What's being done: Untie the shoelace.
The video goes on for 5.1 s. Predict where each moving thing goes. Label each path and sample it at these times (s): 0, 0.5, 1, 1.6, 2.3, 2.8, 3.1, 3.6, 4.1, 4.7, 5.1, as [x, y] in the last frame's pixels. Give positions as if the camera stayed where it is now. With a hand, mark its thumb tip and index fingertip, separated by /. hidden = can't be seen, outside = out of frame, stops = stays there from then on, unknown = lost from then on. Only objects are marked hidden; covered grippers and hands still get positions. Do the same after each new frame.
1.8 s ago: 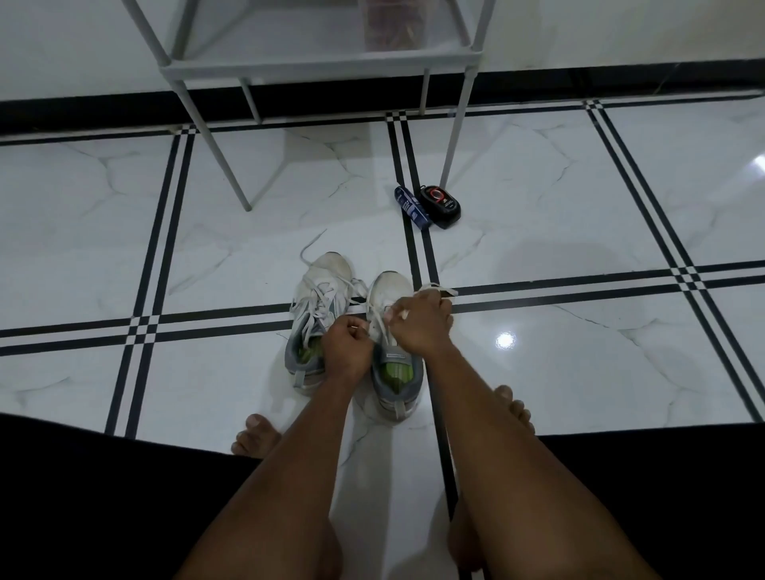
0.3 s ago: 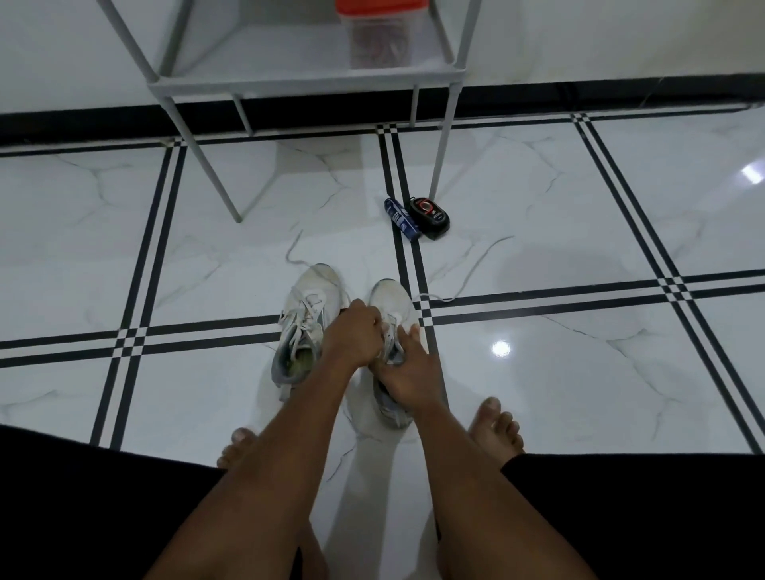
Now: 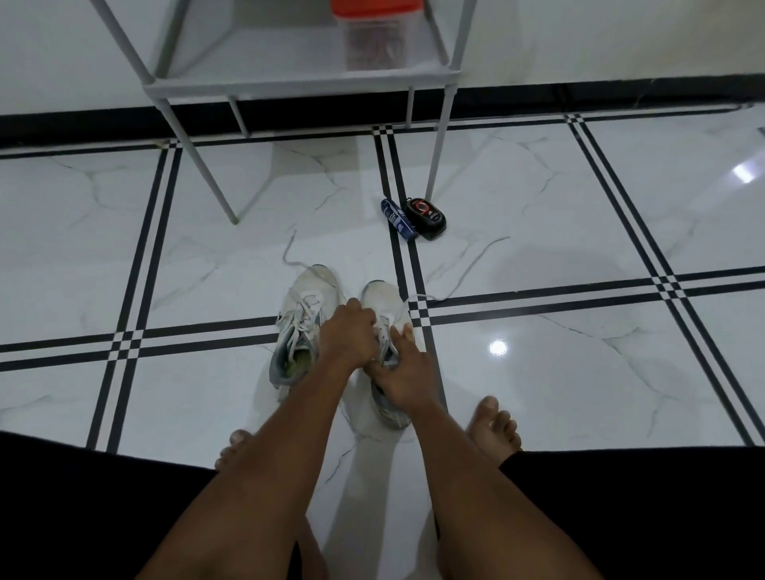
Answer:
white shoelace: [385, 324] [385, 322] [350, 294] [367, 310] [374, 330] [370, 326] [367, 323] [374, 325] [381, 300] [372, 245] [424, 262]
left hand: [372, 330]/[370, 323] [379, 317]/[369, 309] [318, 246]/[324, 256] [350, 287]/[355, 288] [358, 311]/[354, 321] [346, 308]/[360, 324] [345, 312]/[362, 322] [359, 313]/[352, 319] [358, 269]/[357, 272] [338, 248]/[341, 238] [416, 285]/[408, 299]
right hand: [364, 359]/[393, 328] [361, 360]/[387, 328] [366, 363]/[391, 328] [367, 363]/[392, 328] [368, 362]/[388, 330] [371, 354]/[389, 328] [371, 353]/[388, 327] [373, 350]/[387, 327] [345, 347]/[389, 293] [417, 236]/[411, 246] [448, 218]/[450, 240]

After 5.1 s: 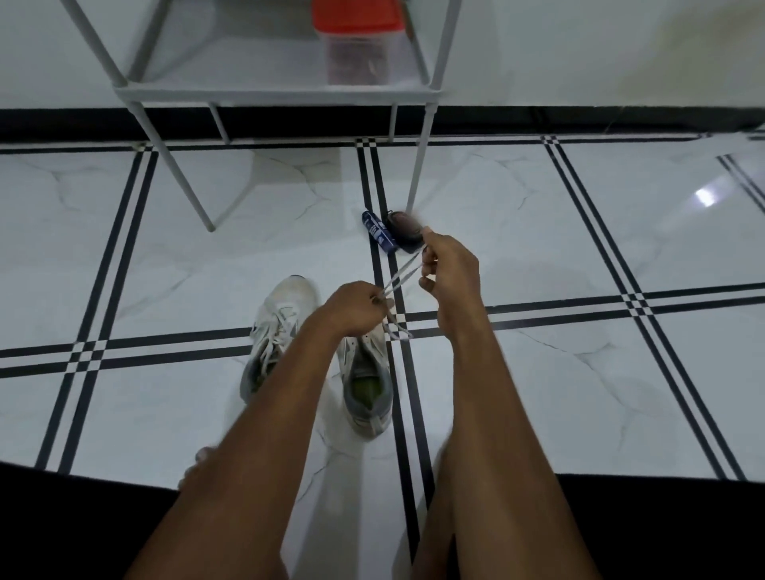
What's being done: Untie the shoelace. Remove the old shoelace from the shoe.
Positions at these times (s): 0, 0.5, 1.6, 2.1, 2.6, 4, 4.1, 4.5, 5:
white sneaker with green insole: [365, 368] [365, 368] [357, 357] [356, 350] stops
white sneaker with green insole: [275, 338] [275, 338] [275, 338] [250, 379] [253, 392] [258, 362] [258, 361] [240, 359] [237, 367]
white shoelace: [402, 276] [436, 266] [430, 325] stops
white shoelace: [275, 330] [275, 330] [275, 330] [275, 346] [294, 342] [269, 335] [289, 338] [292, 336] [287, 325]
left hand: [393, 299]/[385, 314] [429, 211]/[437, 236] [318, 346]/[326, 338] [273, 363]/[266, 358] [299, 363]/[284, 366] [222, 314]/[205, 303] [226, 339]/[214, 324] [277, 367]/[272, 369] [275, 367]/[271, 366]
right hand: [425, 234]/[426, 256] [449, 273]/[428, 278] [365, 339]/[365, 338] [298, 369]/[297, 363] [314, 380]/[306, 385] [318, 377]/[311, 369] [317, 379]/[311, 368] [300, 349]/[303, 351] [319, 220]/[322, 211]

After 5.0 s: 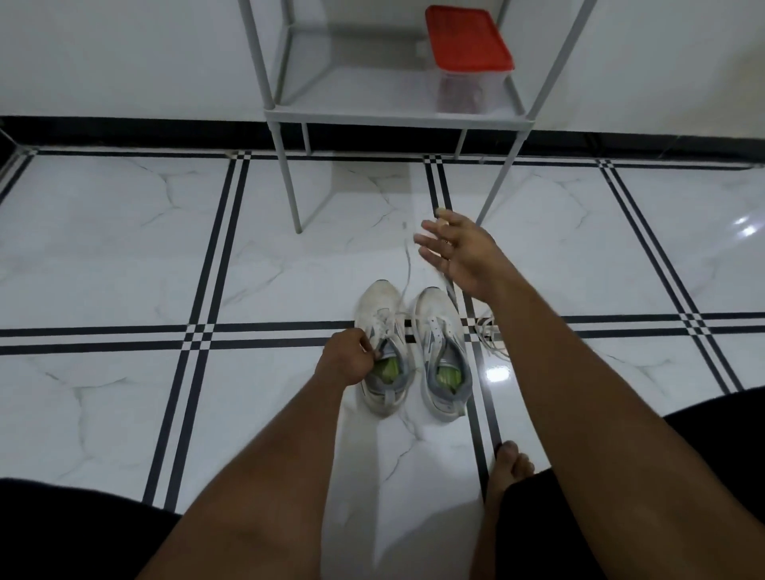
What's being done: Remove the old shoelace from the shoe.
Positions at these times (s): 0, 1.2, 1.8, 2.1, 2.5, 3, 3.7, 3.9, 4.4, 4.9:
white shoelace: [393, 318] [379, 329] [345, 292] [359, 328] [379, 329] [391, 326] [385, 328] stops
left hand: [372, 355]/[368, 354] [382, 295]/[373, 309] [306, 231]/[320, 231] [327, 325]/[321, 333] [382, 350]/[366, 344] [383, 342]/[368, 339] [371, 348]/[362, 345] [365, 347]/[363, 347] [362, 352]/[359, 351] [356, 355]/[357, 353]
right hand: [436, 229]/[436, 220] [396, 346]/[391, 335] [396, 343]/[394, 333] [389, 336]/[386, 337] [390, 343]/[390, 327] [455, 240]/[467, 222] [397, 346]/[396, 328] [389, 349]/[378, 335] [404, 320]/[403, 306] [427, 285]/[431, 274]

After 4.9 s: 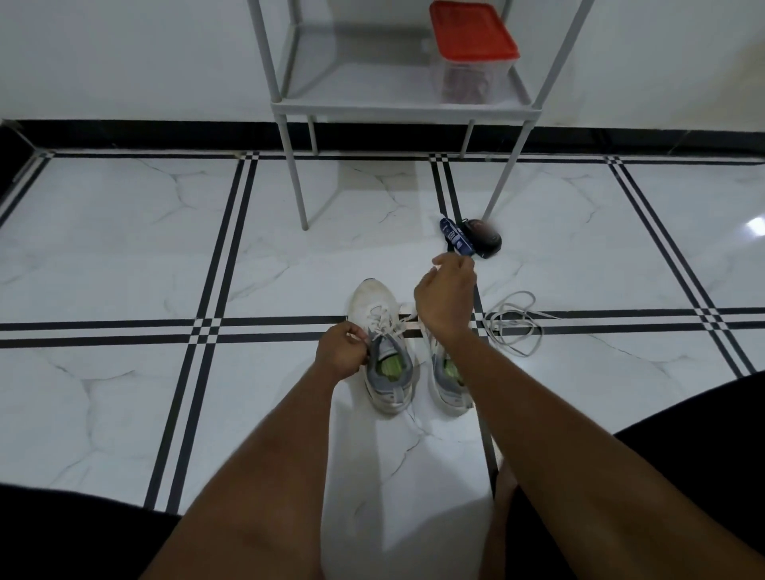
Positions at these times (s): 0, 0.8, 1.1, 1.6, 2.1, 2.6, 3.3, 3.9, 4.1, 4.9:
white shoelace: [390, 321] [384, 321] [380, 322] [391, 318] [382, 322] [381, 318] [370, 324] [369, 326] [377, 325] [380, 322]
left hand: [362, 348]/[363, 345] [366, 347]/[363, 344] [365, 354]/[366, 346] [377, 345]/[380, 332] [363, 334]/[353, 331] [353, 304]/[356, 305] [298, 287]/[296, 293] [321, 278]/[315, 280] [343, 302]/[305, 290] [364, 311]/[359, 318]
right hand: [433, 275]/[437, 265] [394, 312]/[399, 288] [389, 331]/[387, 329] [381, 292]/[437, 245] [402, 335]/[411, 342] [409, 337]/[409, 344] [406, 337]/[406, 345] [405, 335]/[410, 343] [397, 333]/[402, 338] [407, 345]/[408, 355]

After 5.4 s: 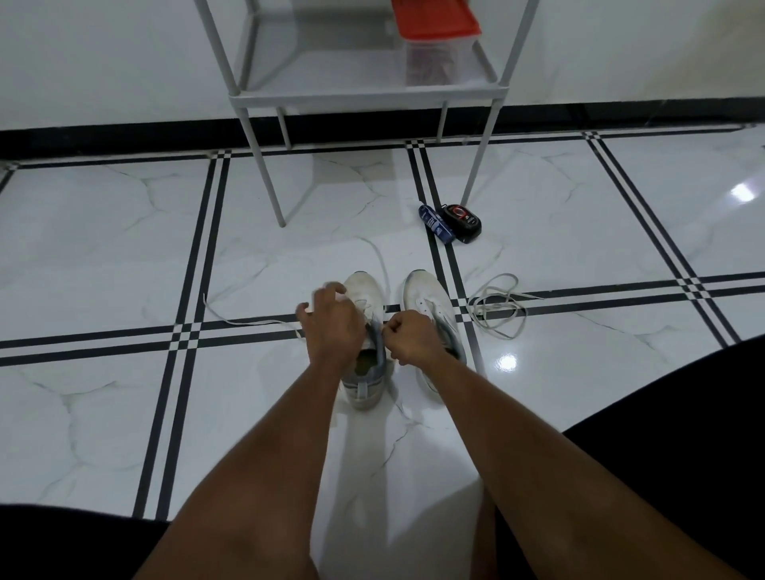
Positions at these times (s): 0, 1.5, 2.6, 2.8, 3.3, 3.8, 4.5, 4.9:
left hand: [349, 307]/[348, 311] [328, 311]/[322, 301] [346, 331]/[349, 336] [346, 334]/[348, 338] stops
right hand: [389, 332]/[392, 345] [383, 333]/[385, 343] [367, 341]/[359, 321] [362, 329]/[367, 328] [364, 333]/[362, 336] [362, 338]/[360, 339] [386, 296]/[380, 292] [362, 331]/[362, 332]

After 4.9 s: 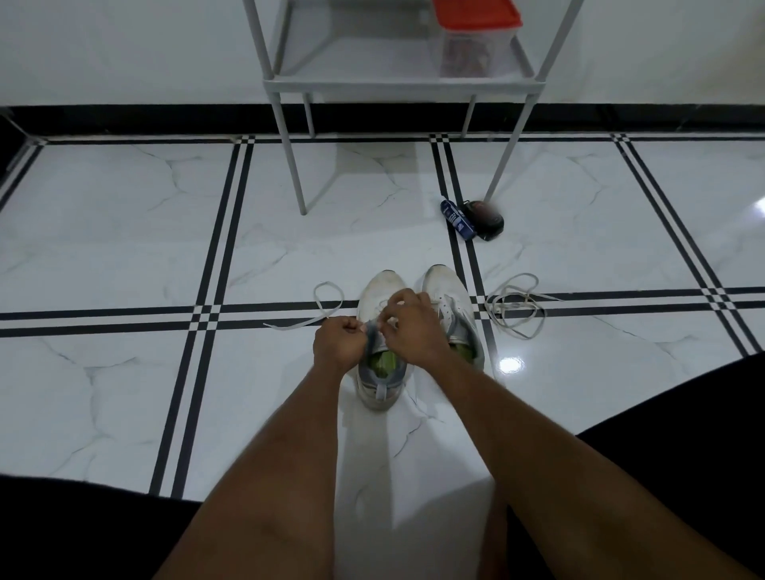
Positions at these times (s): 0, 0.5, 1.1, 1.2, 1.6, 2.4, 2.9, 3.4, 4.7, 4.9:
white shoelace: [382, 313] [387, 313] [387, 311] [387, 310] [383, 313] [380, 319] [391, 300] [392, 290] [388, 317] [395, 314]
left hand: [364, 328]/[367, 334] [363, 328]/[365, 335] [383, 337]/[384, 313] [381, 324]/[376, 311] [365, 326]/[368, 333] [361, 330]/[362, 342] [362, 331]/[364, 339] [363, 330]/[364, 337] [372, 332]/[367, 326] [394, 332]/[388, 327]
right hand: [382, 322]/[381, 323] [385, 323]/[417, 289] [405, 325]/[407, 333] [408, 322]/[406, 318] [388, 312]/[394, 311] [379, 323]/[384, 312] [386, 292]/[394, 270] [392, 255]/[392, 253] [409, 326]/[413, 341] [407, 325]/[410, 336]

